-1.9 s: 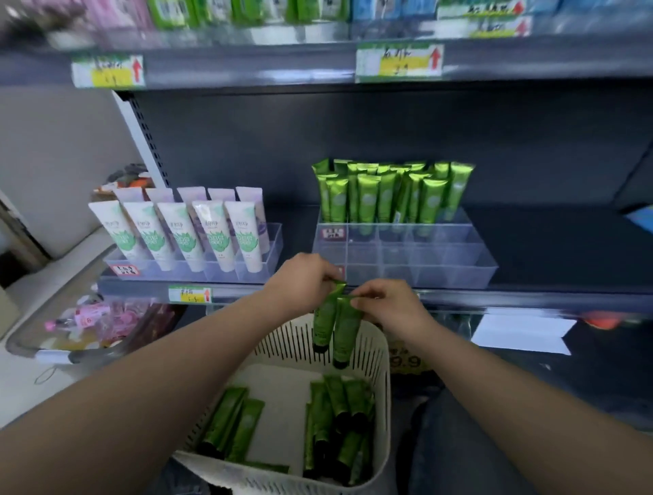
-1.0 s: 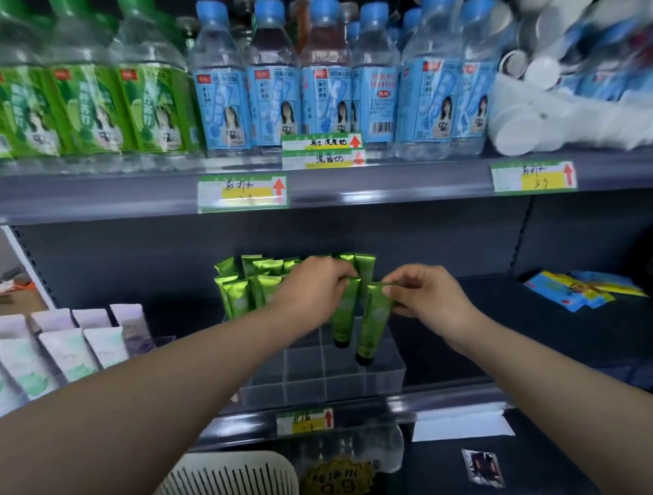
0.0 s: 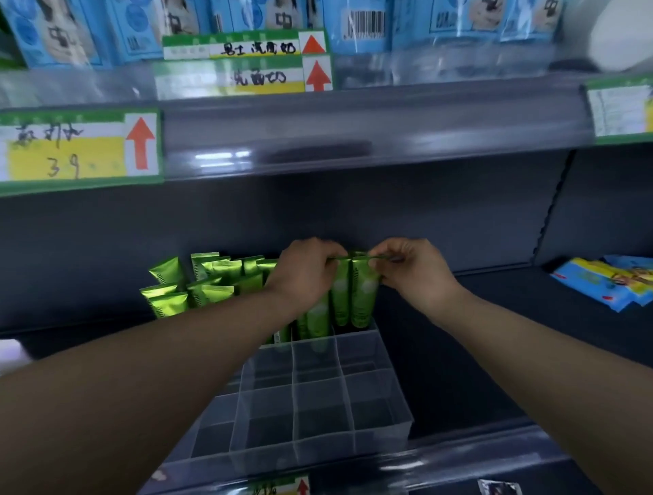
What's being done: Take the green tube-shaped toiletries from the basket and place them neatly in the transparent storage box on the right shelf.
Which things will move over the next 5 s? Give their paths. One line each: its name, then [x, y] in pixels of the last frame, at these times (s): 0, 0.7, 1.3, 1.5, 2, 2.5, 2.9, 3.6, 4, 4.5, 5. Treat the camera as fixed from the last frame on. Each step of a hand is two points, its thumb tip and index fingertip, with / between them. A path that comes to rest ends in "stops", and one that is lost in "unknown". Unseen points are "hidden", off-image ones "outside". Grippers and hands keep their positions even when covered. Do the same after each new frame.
green tube with black cap: [341, 293] [342, 310] [343, 303] [344, 300] [345, 294] stops
left hand: [332, 258]/[347, 251] [336, 262]/[350, 261] [330, 292]/[341, 249] [308, 314]/[313, 253] [197, 405]/[199, 310] outside outside outside outside outside outside
right hand: [370, 261]/[364, 262] [375, 271]/[358, 266] [344, 292]/[339, 252] [319, 314]/[323, 255] [193, 397]/[212, 304] outside/[17, 457] outside outside outside outside outside

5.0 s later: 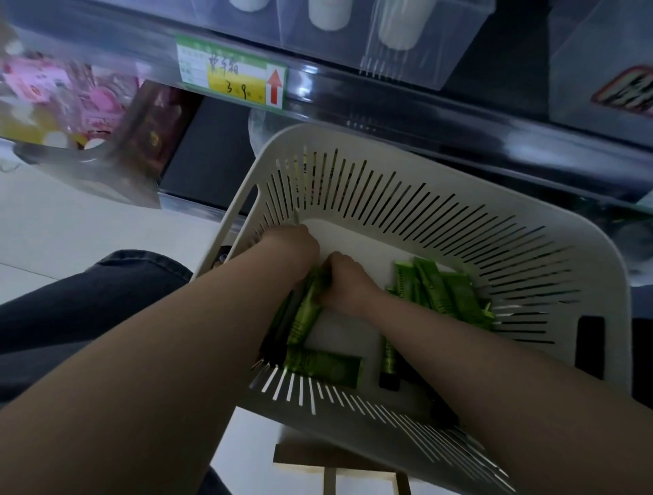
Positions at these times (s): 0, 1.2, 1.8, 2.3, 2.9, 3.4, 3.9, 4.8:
green tube with black cap: [287, 316] [344, 329] outside hidden hidden outside outside outside
green tube with black cap: [307, 311] [397, 319] outside hidden hidden outside outside outside
left hand: [292, 274]/[299, 248] [338, 278]/[347, 267] [582, 207]/[614, 177] unknown
right hand: [312, 298]/[324, 271] [398, 289]/[396, 274] outside unknown

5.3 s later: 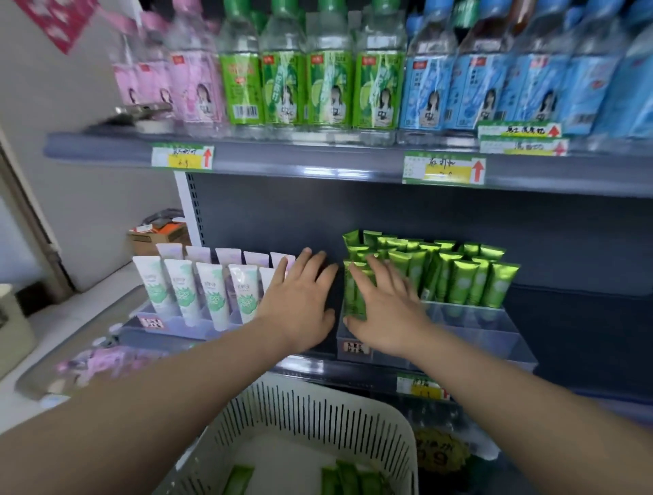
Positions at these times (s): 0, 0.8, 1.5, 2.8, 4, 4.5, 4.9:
green tube with black cap: [237, 482] [237, 482] [237, 482] hidden outside outside outside
left hand: [334, 305]/[336, 255] [304, 411]/[299, 343] [269, 468]/[269, 409] [245, 474]/[250, 451] [247, 491]/[247, 474] [254, 480]/[253, 476] [268, 462]/[270, 461]
right hand: [343, 314]/[351, 257] [308, 434]/[317, 356] outside/[303, 454] outside outside outside [285, 493]/[289, 484]

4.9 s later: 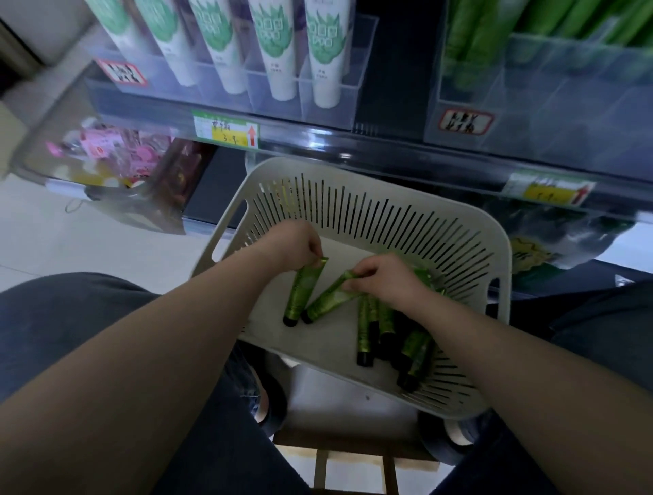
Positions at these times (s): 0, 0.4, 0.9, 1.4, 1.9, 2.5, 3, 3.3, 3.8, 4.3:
green tube with black cap: [303, 290] [342, 269] [460, 220] [652, 82] outside outside [547, 15] [556, 4] [539, 17] [539, 17]
green tube with black cap: [331, 297] [373, 266] [494, 217] outside outside outside [580, 18] [590, 15] [573, 18] [573, 18]
left hand: [318, 257]/[319, 256] [351, 235]/[354, 230] [477, 162]/[487, 159] outside outside outside outside outside outside outside
right hand: [339, 286]/[342, 278] [380, 239]/[379, 227] [513, 165]/[519, 156] outside outside outside outside outside outside [631, 4]/outside

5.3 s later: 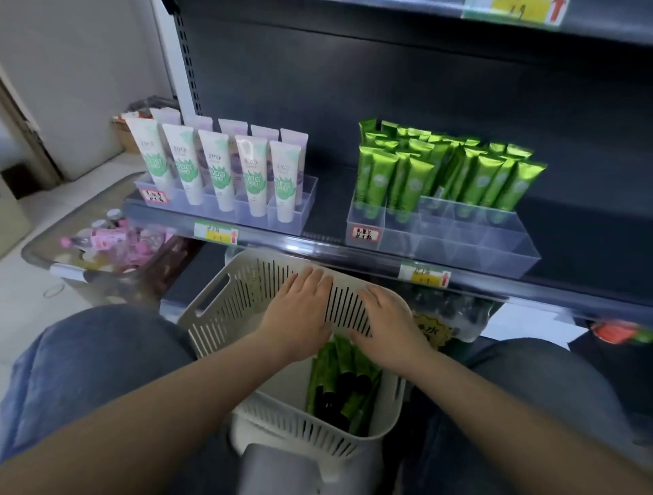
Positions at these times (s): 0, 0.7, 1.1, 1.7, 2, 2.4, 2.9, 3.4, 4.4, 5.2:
green tube with black cap: [319, 369] [319, 369] [319, 369] [319, 369] [317, 374] [315, 381] [315, 382] [309, 377] [327, 301] [464, 195]
green tube with black cap: [331, 369] [331, 369] [331, 369] [331, 369] [331, 369] [331, 369] [323, 375] [318, 369] [364, 308] [521, 205]
left hand: [335, 317]/[332, 266] [315, 337]/[314, 319] [322, 340]/[317, 331] [320, 343]/[319, 347] [321, 347]/[320, 348] [321, 356]/[321, 355] [319, 355]/[321, 357] [311, 348]/[313, 350] [330, 272]/[339, 271] [461, 157]/[470, 153]
right hand: [344, 329]/[356, 284] [342, 335]/[341, 324] [344, 341]/[341, 344] [338, 350]/[333, 342] [338, 351]/[335, 342] [338, 356]/[335, 343] [330, 356]/[333, 357] [321, 345]/[321, 348] [369, 275]/[365, 278] [512, 172]/[507, 177]

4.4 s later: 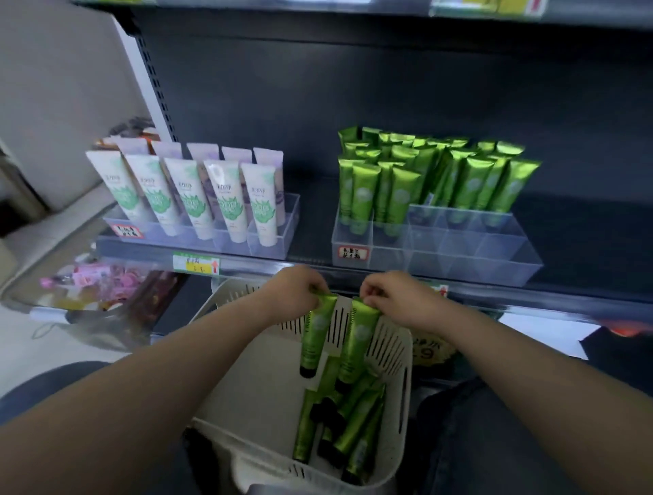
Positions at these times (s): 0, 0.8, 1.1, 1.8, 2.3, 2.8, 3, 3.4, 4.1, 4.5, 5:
green tube with black cap: [316, 334] [459, 209] [471, 170] [438, 182] [431, 191] [423, 198] stops
green tube with black cap: [356, 344] [507, 226] [511, 185] [470, 174] [454, 190] [428, 201] stops
left hand: [318, 298]/[329, 294] [451, 164]/[461, 157] [458, 132]/[467, 123] [431, 153]/[438, 150] [427, 163]/[434, 155] [436, 165]/[450, 133] [442, 169]/[458, 121] [423, 199]/[424, 127] [349, 314]/[341, 251] [330, 345]/[324, 304] [324, 351]/[320, 342]
right hand: [361, 297]/[357, 301] [510, 175]/[504, 182] [516, 137]/[504, 144] [474, 140]/[464, 144] [461, 159]/[449, 159] [455, 164]/[455, 135] [450, 168]/[456, 121] [417, 200]/[428, 133] [351, 336]/[355, 279] [351, 359]/[354, 332] [349, 362]/[351, 371]

